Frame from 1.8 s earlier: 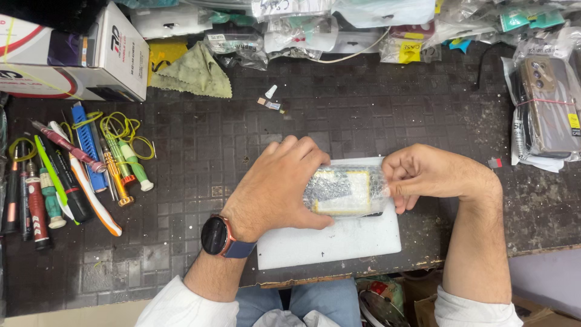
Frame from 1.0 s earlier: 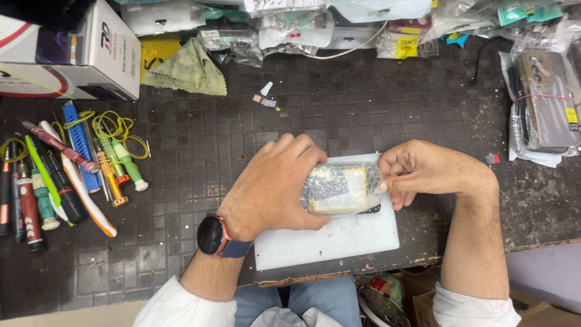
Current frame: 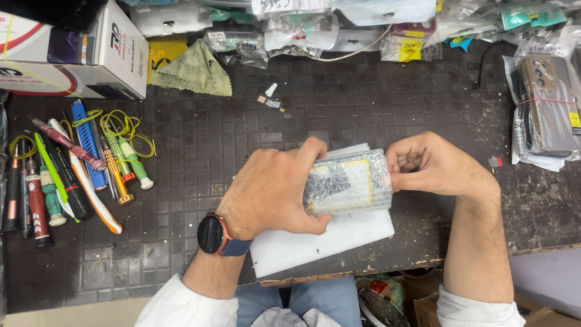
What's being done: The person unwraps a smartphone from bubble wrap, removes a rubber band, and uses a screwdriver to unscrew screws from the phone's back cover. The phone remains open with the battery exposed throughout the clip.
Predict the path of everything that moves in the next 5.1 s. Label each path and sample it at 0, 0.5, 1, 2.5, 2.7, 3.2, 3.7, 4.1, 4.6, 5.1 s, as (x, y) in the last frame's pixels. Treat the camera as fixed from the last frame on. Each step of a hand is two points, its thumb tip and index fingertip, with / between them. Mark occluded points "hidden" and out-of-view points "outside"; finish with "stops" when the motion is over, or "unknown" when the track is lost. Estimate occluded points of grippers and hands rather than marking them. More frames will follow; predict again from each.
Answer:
smartphone with exposed battery: (339, 185) (338, 188) (400, 174) (331, 202) (334, 208) (360, 196) (319, 215) (338, 215) stops
clear bubble wrap sleeve: (348, 184) (347, 184) (341, 181) (272, 97) (316, 116) (348, 224) (352, 213) (288, 178) (309, 211) (360, 180)
left hand: (327, 216)/(318, 157) (326, 216)/(318, 157) (322, 228)/(315, 165) (313, 165)/(255, 94) (320, 184)/(290, 111) (343, 222)/(344, 169) (344, 215)/(338, 152) (344, 215)/(333, 143) (361, 239)/(340, 159) (305, 212)/(307, 109)
right hand: (387, 186)/(384, 177) (372, 191)/(362, 186) (429, 162)/(416, 151) (369, 189)/(370, 197) (372, 198)/(389, 210) (379, 200)/(395, 213) (373, 203)/(387, 214) (370, 192)/(386, 203) (377, 236)/(369, 128) (411, 188)/(387, 134)

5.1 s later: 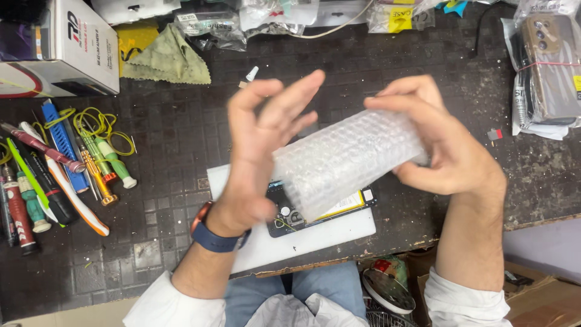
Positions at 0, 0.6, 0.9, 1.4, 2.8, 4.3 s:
clear bubble wrap sleeve: (347, 162) (375, 128) (369, 117) (405, 86) (414, 89) (358, 121)
left hand: (279, 204)/(279, 89) (344, 186)/(332, 113) (346, 181)/(330, 107) (300, 129)/(289, 97) (332, 167)/(327, 154) (301, 133)/(298, 121)
right hand: (402, 166)/(372, 110) (403, 154)/(443, 50) (373, 151)/(411, 52) (386, 121)/(465, 47) (445, 65)/(385, 80) (404, 87)/(404, 91)

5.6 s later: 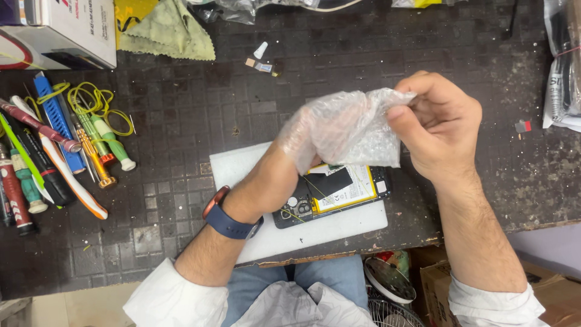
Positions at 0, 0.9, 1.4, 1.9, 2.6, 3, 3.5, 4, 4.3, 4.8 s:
clear bubble wrap sleeve: (345, 127) (346, 129) (328, 140) (336, 119) (331, 124) (330, 123) (325, 129) (323, 128) (329, 132) (441, 52)
left hand: (299, 121)/(341, 105) (310, 115)/(348, 104) (331, 138)/(333, 129) (316, 111)/(325, 101) (331, 120)/(340, 106) (329, 121)/(342, 112) (339, 134)/(337, 120) (338, 130)/(335, 115) (348, 139)/(342, 122) (308, 109)/(305, 96)
right hand: (392, 104)/(394, 100) (394, 103)/(397, 106) (366, 122)/(378, 124) (398, 97)/(402, 98) (377, 100)/(376, 91) (374, 105)/(378, 102) (358, 118)/(369, 114) (362, 124)/(366, 117) (374, 118)/(378, 111) (507, 52)/(507, 57)

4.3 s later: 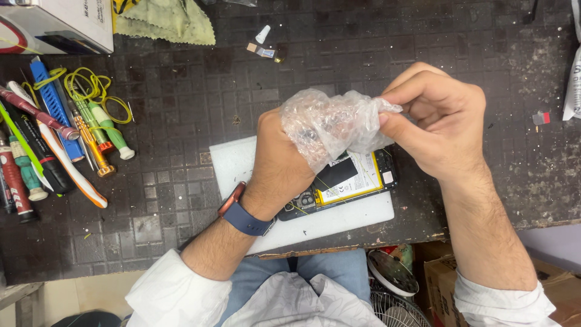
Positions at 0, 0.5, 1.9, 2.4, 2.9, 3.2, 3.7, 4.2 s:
clear bubble wrap sleeve: (334, 125) (456, 41) (501, 37) (576, 39) hidden hidden hidden hidden
left hand: (353, 133)/(348, 114) (313, 100)/(309, 87) (287, 86)/(280, 88) (290, 88)/(278, 71) (298, 94)/(281, 75) (300, 92)/(282, 72) (290, 76)/(278, 71) (254, 60)/(256, 61)
right hand: (382, 111)/(387, 104) (528, 40)/(529, 46) (580, 24)/(567, 35) outside outside outside (559, 23)/(547, 33) (481, 42)/(484, 35)

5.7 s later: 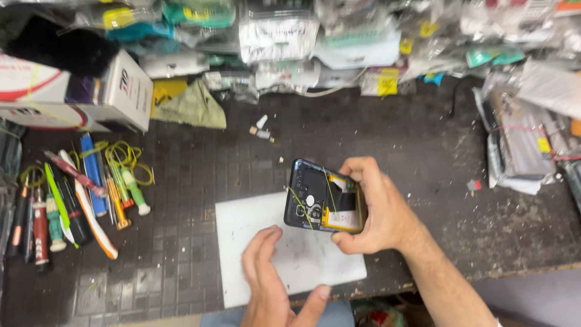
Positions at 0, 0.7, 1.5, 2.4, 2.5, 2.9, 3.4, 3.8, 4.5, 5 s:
smartphone with exposed battery: (324, 197) (313, 193) (298, 184) (298, 186) (297, 187) (296, 187) (303, 189) stops
yellow rubber band: (301, 207) (281, 164) (269, 150) (270, 153) (270, 154) (268, 154) (279, 153) (282, 150) (287, 151) (279, 154)
left hand: (321, 284)/(274, 233) (333, 188)/(343, 174) (279, 158)/(319, 162) (287, 158)/(321, 166) (288, 158)/(321, 167) (288, 160)/(320, 167) (301, 163)/(329, 169) (306, 165)/(331, 171) (308, 165)/(333, 176) (297, 161)/(328, 173)
right hand: (337, 235)/(345, 171) (338, 215)/(336, 172) (345, 217)/(341, 203) (342, 233)/(346, 222) (341, 233)/(347, 223) (340, 230)/(344, 220) (347, 222)/(342, 213) (350, 227)/(346, 222) (341, 230)/(342, 229) (332, 240)/(334, 228)

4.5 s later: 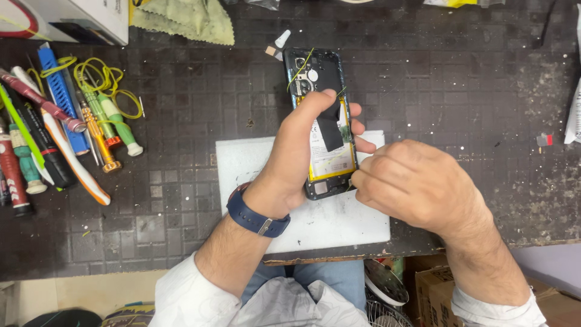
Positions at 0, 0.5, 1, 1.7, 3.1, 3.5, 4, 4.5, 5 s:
smartphone with exposed battery: (321, 124) (317, 125) (309, 121) (310, 122) (318, 123) (359, 163) (363, 174) (369, 181) (372, 198)
yellow rubber band: (300, 69) (290, 72) (280, 71) (281, 71) (298, 58) (393, 123) (391, 135) (396, 151) (441, 145)
left hand: (328, 92)/(359, 109) (314, 85)/(353, 105) (305, 85)/(345, 101) (306, 84)/(345, 103) (277, 68)/(351, 101) (355, 116)/(390, 176) (366, 129)/(376, 192) (391, 162)/(367, 199) (397, 203)/(372, 221)
right hand: (362, 179)/(364, 179) (349, 190)/(356, 177) (347, 188)/(355, 177) (351, 191)/(349, 171) (369, 179)/(375, 168) (414, 123)/(423, 125) (406, 121)/(415, 122) (427, 126)/(427, 135) (453, 122)/(466, 123)

